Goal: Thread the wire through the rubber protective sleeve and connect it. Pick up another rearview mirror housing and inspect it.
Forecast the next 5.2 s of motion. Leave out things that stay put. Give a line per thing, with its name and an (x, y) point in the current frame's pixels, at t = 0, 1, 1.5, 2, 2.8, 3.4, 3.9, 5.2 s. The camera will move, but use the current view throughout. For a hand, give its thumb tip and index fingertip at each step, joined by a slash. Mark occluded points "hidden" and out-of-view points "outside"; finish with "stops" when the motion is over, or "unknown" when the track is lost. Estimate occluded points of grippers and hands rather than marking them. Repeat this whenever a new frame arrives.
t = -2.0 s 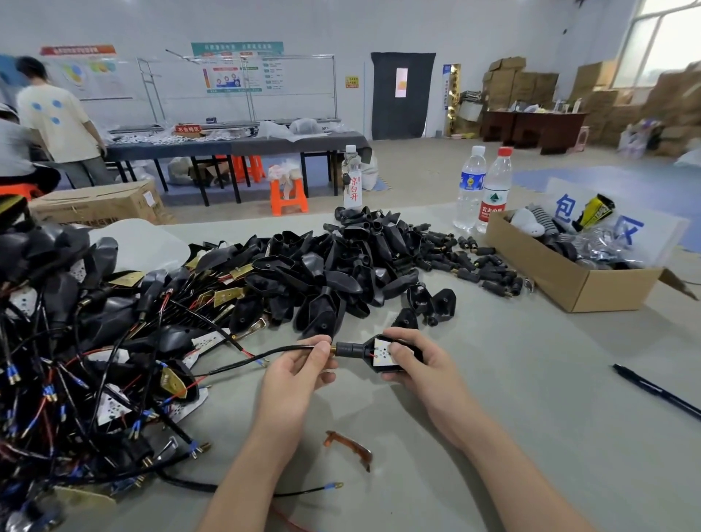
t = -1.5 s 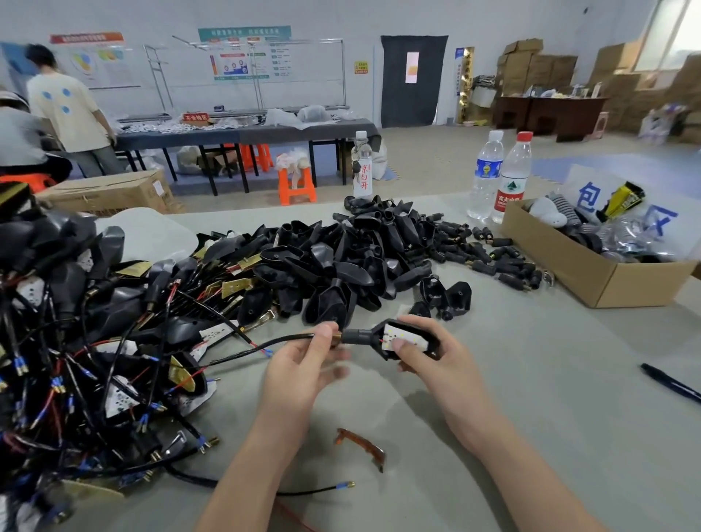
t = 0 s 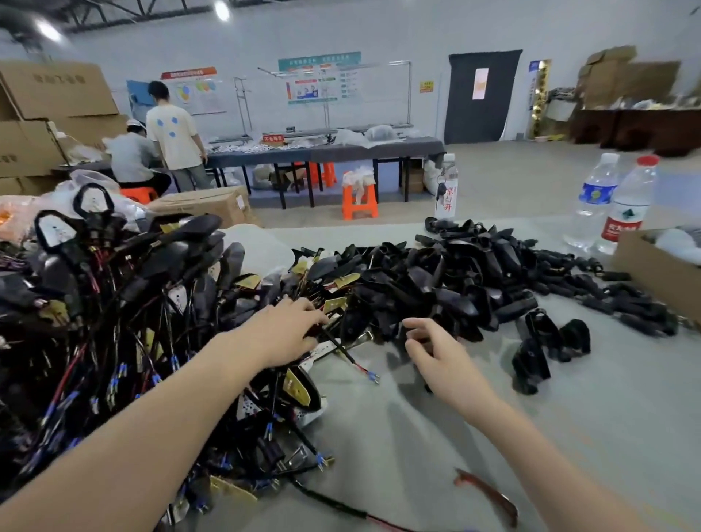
black sheathed cable with blue terminals: hidden (289, 251) (142, 182) (145, 272) (145, 272) hidden hidden hidden
white and yellow LED board with black cable: hidden hidden hidden hidden (284, 255) (304, 193) (358, 168) (386, 372)
left hand: (318, 336)/(329, 313) (269, 207)/(276, 213) (153, 188)/(165, 192) (264, 276)/(275, 267) (285, 268)/(280, 281) (306, 193)/(307, 210) (363, 168)/(385, 171) (439, 369)/(451, 366)
right hand: (410, 340)/(400, 323) (424, 341)/(411, 329) (363, 370)/(350, 355) (311, 379)/(302, 366) (373, 343)/(352, 334) (400, 333)/(381, 320) (429, 319)/(420, 302) (435, 385)/(456, 377)

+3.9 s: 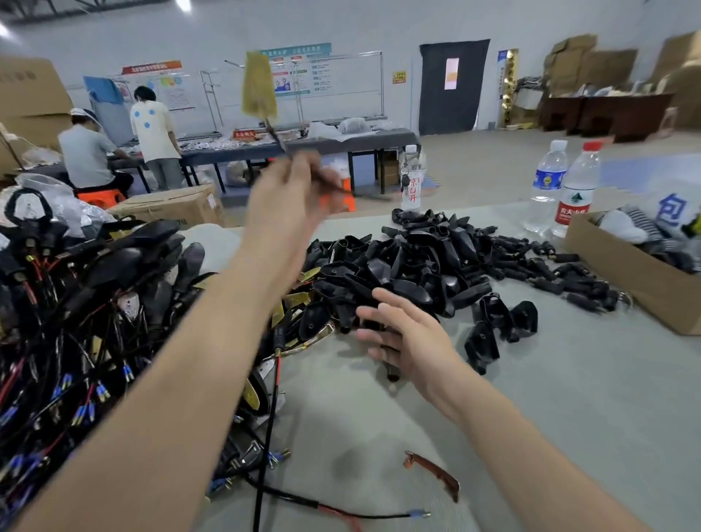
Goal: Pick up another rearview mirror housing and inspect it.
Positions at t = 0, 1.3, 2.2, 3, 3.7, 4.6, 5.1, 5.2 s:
white and yellow LED board with black cable: (294, 161) (336, 363) (334, 354) (333, 356) (337, 355) (333, 355) (341, 354) (340, 355)
black plastic mirror housing shell: hidden (409, 363) (436, 349) (435, 365) stops
left hand: (300, 162)/(320, 164) (388, 356)/(400, 353) (371, 361)/(382, 354) (367, 364)/(376, 353) (372, 367)/(379, 353) (372, 361)/(381, 356) (378, 361)/(385, 352) (378, 360)/(384, 353)
right hand: (378, 309)/(371, 292) (392, 373)/(414, 363) (459, 375)/(458, 342) (463, 380)/(458, 347) stops

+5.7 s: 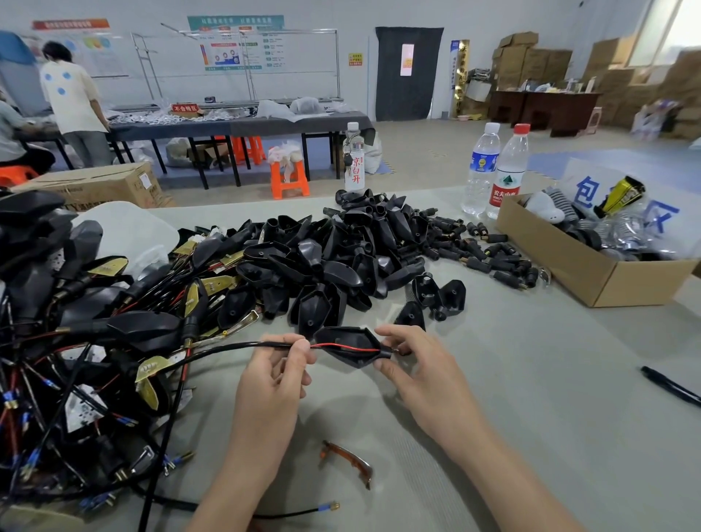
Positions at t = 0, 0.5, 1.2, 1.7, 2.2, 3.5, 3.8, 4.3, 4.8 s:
white and yellow LED board with black cable: (250, 344) (271, 357) (279, 351) (289, 339) (294, 347) (332, 353) (356, 344) (374, 343) (379, 347)
black plastic mirror housing shell: (348, 344) (338, 346) (333, 362) (334, 358) (336, 360) (343, 361) (352, 349) (364, 346) (359, 354)
left hand: (299, 342)/(306, 346) (331, 357)/(333, 350) (313, 342)/(330, 337) (269, 329)/(290, 335) (278, 331)/(284, 345) (318, 347)/(322, 352) (308, 340)/(308, 332) (291, 342)/(307, 345) (278, 339)/(292, 346)
right hand: (376, 361)/(372, 333) (364, 370)/(361, 339) (360, 372)/(360, 354) (363, 372)/(368, 360) (366, 371)/(368, 354) (366, 369)/(367, 353) (377, 359)/(378, 344) (395, 353)/(393, 333) (391, 358)/(388, 343)

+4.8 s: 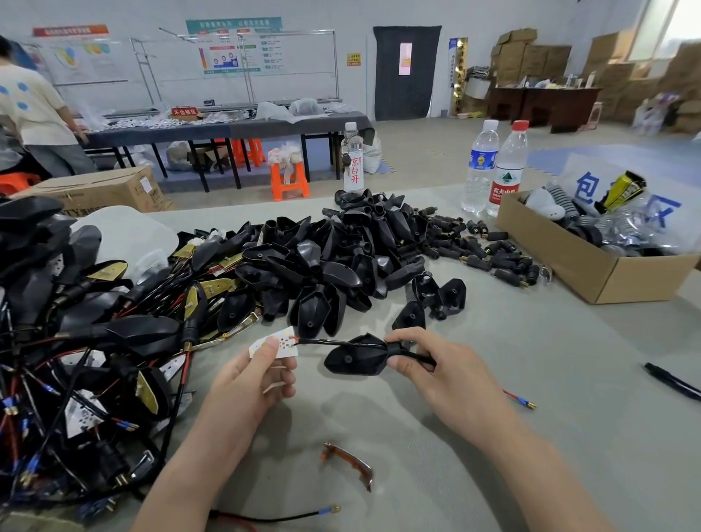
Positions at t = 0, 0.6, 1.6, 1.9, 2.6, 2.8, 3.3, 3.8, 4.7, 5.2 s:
white and yellow LED board with black cable: (378, 348) (405, 366) (394, 372) (395, 370) (398, 372) (399, 371) (397, 371) (396, 363) (292, 349) (314, 356)
black plastic mirror housing shell: (358, 355) (354, 370) (334, 372) (331, 366) (325, 363) (325, 364) (324, 364) (317, 362) (209, 349) (231, 359)
left hand: (277, 341)/(292, 348) (296, 353)/(312, 367) (322, 361)/(333, 372) (319, 356)/(315, 350) (317, 355)/(324, 345) (318, 355)/(325, 347) (319, 355)/(326, 348) (305, 350)/(313, 346) (182, 338)/(179, 331) (213, 350)/(208, 336)
right hand: (391, 359)/(387, 344) (387, 374)/(382, 358) (364, 382)/(359, 364) (364, 376)/(362, 358) (361, 374)/(360, 355) (360, 375)/(360, 355) (360, 377)/(357, 354) (377, 364)/(370, 365) (370, 380)/(369, 371) (396, 374)/(395, 376)

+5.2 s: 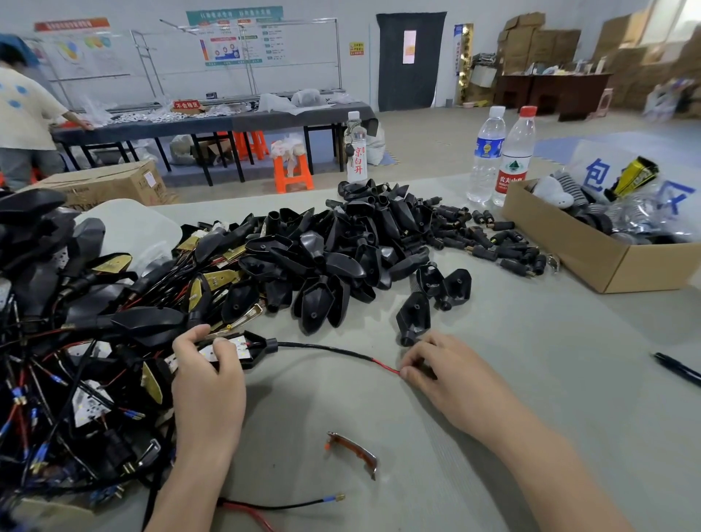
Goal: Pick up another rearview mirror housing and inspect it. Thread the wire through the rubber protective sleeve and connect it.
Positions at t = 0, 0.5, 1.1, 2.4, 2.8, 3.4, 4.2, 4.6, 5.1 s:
white and yellow LED board with black cable: (318, 347) (329, 345) (318, 315) (331, 368) (329, 361) (332, 362) (332, 362) (333, 362) (339, 361)
black plastic mirror housing shell: (235, 350) (248, 353) stops
black rubber sleeve with threaded brass tip: hidden hidden hidden (511, 266) (475, 296) (457, 306) (439, 321) (431, 328) (395, 332)
left hand: (217, 340)/(212, 326) (229, 344)/(227, 324) (377, 357)/(376, 324) (376, 339)/(366, 355) (371, 338)/(348, 359) (371, 336)/(347, 363) (373, 338)/(350, 365) (377, 336)/(352, 363) (370, 333)/(368, 350)
right hand: (401, 364)/(399, 366) (417, 340)/(410, 348) (413, 323)/(397, 320) (510, 272)/(511, 266) (482, 300)/(473, 288) (459, 307)/(451, 283) (448, 325)/(427, 311) (430, 330)/(421, 311) (420, 324)/(407, 315)

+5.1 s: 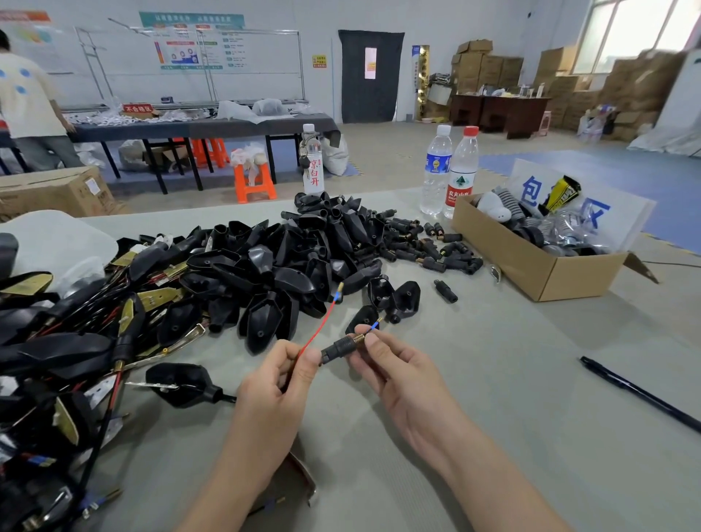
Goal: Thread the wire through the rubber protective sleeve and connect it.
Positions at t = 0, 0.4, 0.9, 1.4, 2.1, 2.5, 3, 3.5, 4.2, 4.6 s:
white and yellow LED board with black cable: (279, 384) (273, 384) (297, 391) (292, 404) (304, 395) (308, 392) (308, 392) (296, 387) (290, 390) (287, 390)
black rubber sleeve with threaded brass tip: (340, 349) (338, 356) (362, 346) (360, 344) (368, 340) (368, 339) (368, 339) (362, 344) stops
left hand: (312, 352)/(311, 369) (308, 351)/(319, 340) (300, 344)/(309, 365) (293, 342)/(296, 361) (312, 342)/(312, 366) (317, 348)/(317, 368) (318, 350)/(320, 363) (320, 352)/(320, 363) (328, 354)/(327, 366) (317, 347)/(324, 356)
right hand: (365, 340)/(351, 331) (362, 341)/(353, 342) (379, 335)/(363, 334) (379, 335)/(366, 333) (385, 330)/(372, 326) (387, 329)/(374, 327) (386, 328)/(372, 326) (385, 330)/(372, 330) stops

